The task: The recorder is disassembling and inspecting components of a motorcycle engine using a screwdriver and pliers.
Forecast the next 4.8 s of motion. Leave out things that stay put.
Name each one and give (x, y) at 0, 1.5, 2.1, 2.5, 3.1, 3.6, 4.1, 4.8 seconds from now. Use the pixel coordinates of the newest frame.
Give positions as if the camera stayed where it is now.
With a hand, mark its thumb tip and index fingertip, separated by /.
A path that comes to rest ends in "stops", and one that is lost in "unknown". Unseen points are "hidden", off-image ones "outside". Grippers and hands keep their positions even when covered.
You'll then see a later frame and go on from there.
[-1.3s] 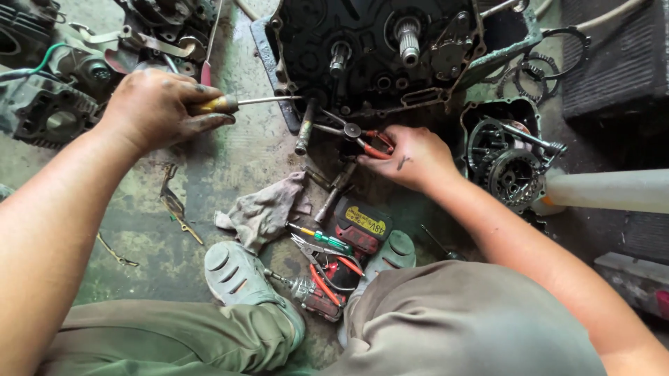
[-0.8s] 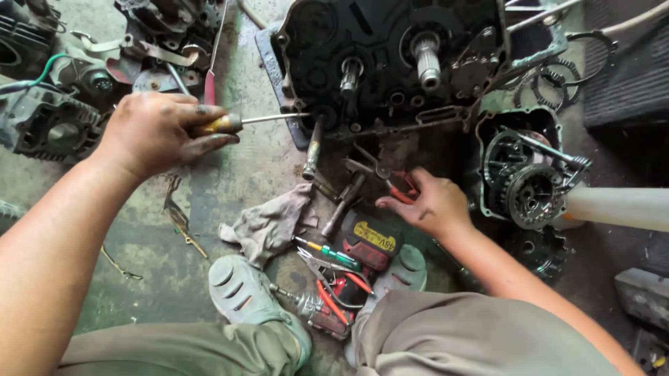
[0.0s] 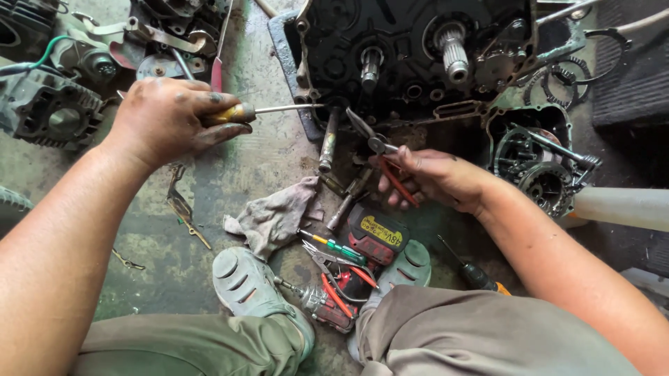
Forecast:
left hand: (243, 130)/(234, 102) (243, 130)/(234, 100) (244, 131)/(234, 101) (244, 132)/(236, 103) (239, 140)/(235, 109) (237, 139)/(234, 108) (233, 137)/(230, 107) (228, 139)/(229, 108)
right hand: (407, 149)/(376, 164) (406, 149)/(381, 175) (405, 147)/(379, 170) (411, 140)/(386, 161) (420, 147)/(395, 147) (414, 149)/(388, 155) (417, 152)/(390, 163) (419, 151)/(389, 163)

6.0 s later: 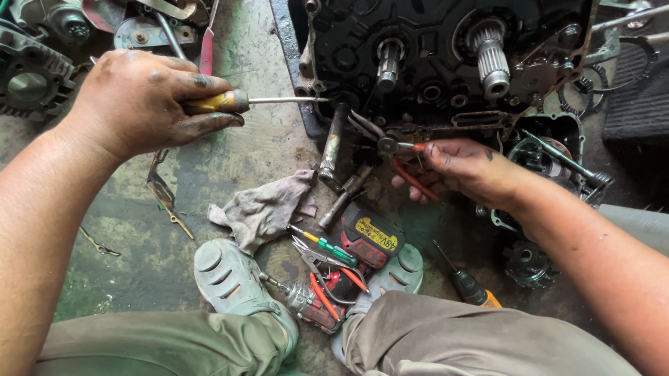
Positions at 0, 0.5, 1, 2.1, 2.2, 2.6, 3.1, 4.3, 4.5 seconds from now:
yellow-handled flat screwdriver: (239, 101) (239, 104) (234, 112) (231, 115) (229, 115) (231, 112) (234, 109) (224, 90) (217, 92)
red-handled bent-nose circlip pliers: (393, 150) (394, 148) (390, 160) (390, 165) (388, 165) (387, 163) (384, 167) stops
left hand: (223, 122)/(224, 86) (222, 126)/(222, 89) (225, 133)/(225, 100) (214, 137)/(214, 101) (216, 141)/(216, 102) (215, 136)/(212, 101) (217, 133)/(213, 93) (206, 110)/(208, 80) (201, 111)/(205, 80)
right hand: (434, 152)/(399, 156) (435, 135)/(397, 158) (426, 152)/(397, 184) (423, 160)/(393, 176) (420, 159)/(392, 177) (417, 162)/(391, 181) (413, 164)/(391, 189) (412, 162)/(393, 188) (410, 169)/(387, 188)

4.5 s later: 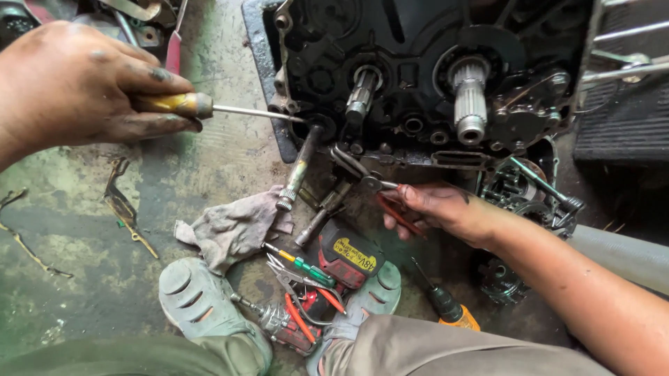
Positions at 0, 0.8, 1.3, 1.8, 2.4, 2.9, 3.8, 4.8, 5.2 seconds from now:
yellow-handled flat screwdriver: (203, 106) (222, 100) (234, 82) (235, 86) (234, 83) (234, 83) (240, 78) (245, 54) (241, 78)
red-handled bent-nose circlip pliers: (376, 186) (400, 217) stops
small green and yellow screwdriver: (299, 262) (297, 261) (406, 227) (414, 178) (414, 183) (417, 182) (417, 152) (413, 147) (322, 268)
left hand: (185, 126)/(189, 92) (207, 132)/(203, 83) (220, 114)/(216, 67) (220, 118)/(216, 69) (219, 109)/(216, 66) (221, 110)/(221, 67) (222, 105)/(219, 59) (218, 53)/(215, 36) (227, 74)/(203, 50)
right hand: (409, 192)/(382, 207) (304, 270)/(319, 253) (406, 250)/(404, 208) (427, 206)/(413, 165) (404, 203)/(404, 161) (410, 199)/(419, 170) (447, 177)/(435, 146) (457, 172)/(429, 138) (339, 282)/(322, 250)

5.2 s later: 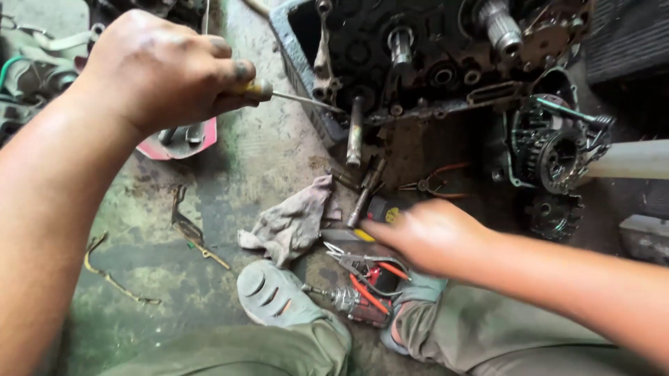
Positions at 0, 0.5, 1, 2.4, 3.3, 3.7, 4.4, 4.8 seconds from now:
yellow-handled flat screwdriver: (262, 91) (245, 111) (247, 168) (267, 143) (242, 232) (248, 282) (233, 241) (354, 268)
red-handled bent-nose circlip pliers: (430, 185) (430, 185) (430, 185) (430, 185) (430, 185) (430, 185) (422, 187) (476, 232)
small green and yellow screwdriver: (371, 238) (492, 227) (489, 178) (470, 177) (439, 194) (422, 162) (445, 144) (445, 144)
left hand: (251, 91)/(227, 76) (240, 134)/(222, 103) (245, 190)/(236, 164) (282, 169)/(258, 133) (221, 245)/(229, 241) (233, 296)/(231, 285) (229, 259)/(228, 240) (382, 286)/(381, 250)
right hand: (388, 249)/(365, 226) (493, 243)/(483, 218) (475, 202)/(469, 174) (483, 192)/(474, 177) (443, 207)/(447, 189) (435, 191)/(424, 168) (439, 212)/(433, 173) (524, 251)/(450, 235)

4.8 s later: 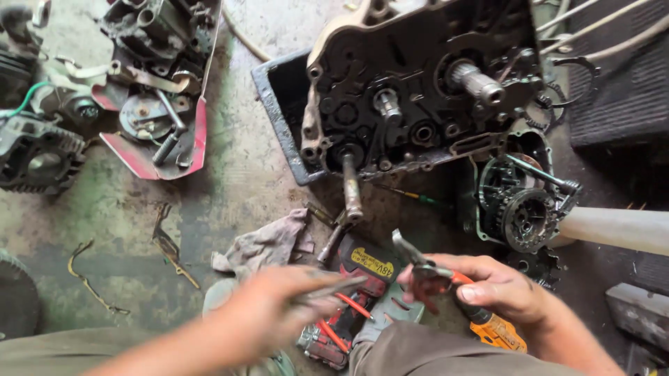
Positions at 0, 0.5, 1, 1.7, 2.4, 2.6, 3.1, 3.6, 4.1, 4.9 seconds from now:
yellow-handled flat screwdriver: (308, 296) (401, 250) (237, 298) (222, 263) (268, 214) (317, 176) (333, 177) (336, 177) (331, 172) (325, 177)
red-handled bent-nose circlip pliers: (429, 275) (436, 237) (417, 173) (412, 170) (416, 167) (421, 166) (422, 165) (421, 167) (420, 167) (411, 170)
left hand: (331, 315)/(338, 282) (435, 230)/(432, 238) (279, 272)/(277, 245) (240, 223)/(244, 219) (295, 172)/(286, 162) (355, 172)/(311, 135) (371, 164)/(314, 130) (380, 165)/(334, 124) (376, 165)/(331, 118) (368, 167)/(343, 128)
right hand: (468, 295)/(409, 276) (436, 295)/(471, 210) (439, 220)/(428, 158) (440, 200)/(422, 157) (432, 203)/(421, 146) (449, 191)/(426, 143) (459, 199)/(471, 148) (458, 202)/(470, 155) (454, 200)/(469, 165) (447, 207)/(466, 162)

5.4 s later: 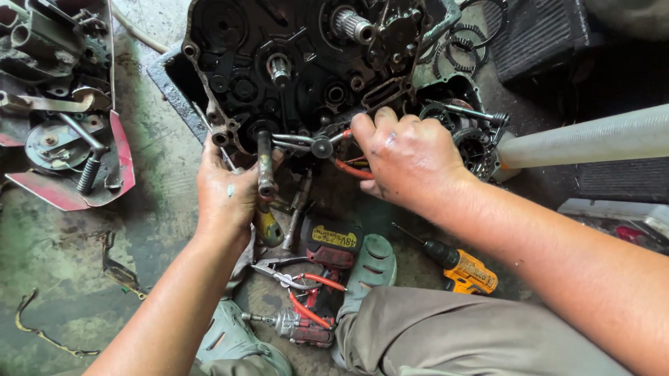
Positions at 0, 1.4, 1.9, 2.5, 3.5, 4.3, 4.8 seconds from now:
yellow-handled flat screwdriver: (238, 174) (235, 171) (238, 171) (240, 167) (193, 179) (116, 217) (119, 216)
left hand: (280, 156)/(246, 126) (278, 154)/(246, 123) (282, 150)/(247, 118) (282, 149)/(247, 122) (230, 173)/(209, 142) (121, 249)/(150, 186) (118, 250)/(152, 184)
right hand: (368, 188)/(377, 132) (366, 191)/(372, 137) (366, 193)/(368, 139) (361, 197)/(370, 145) (359, 191)/(364, 147) (362, 196)/(365, 137) (368, 190)/(365, 130)

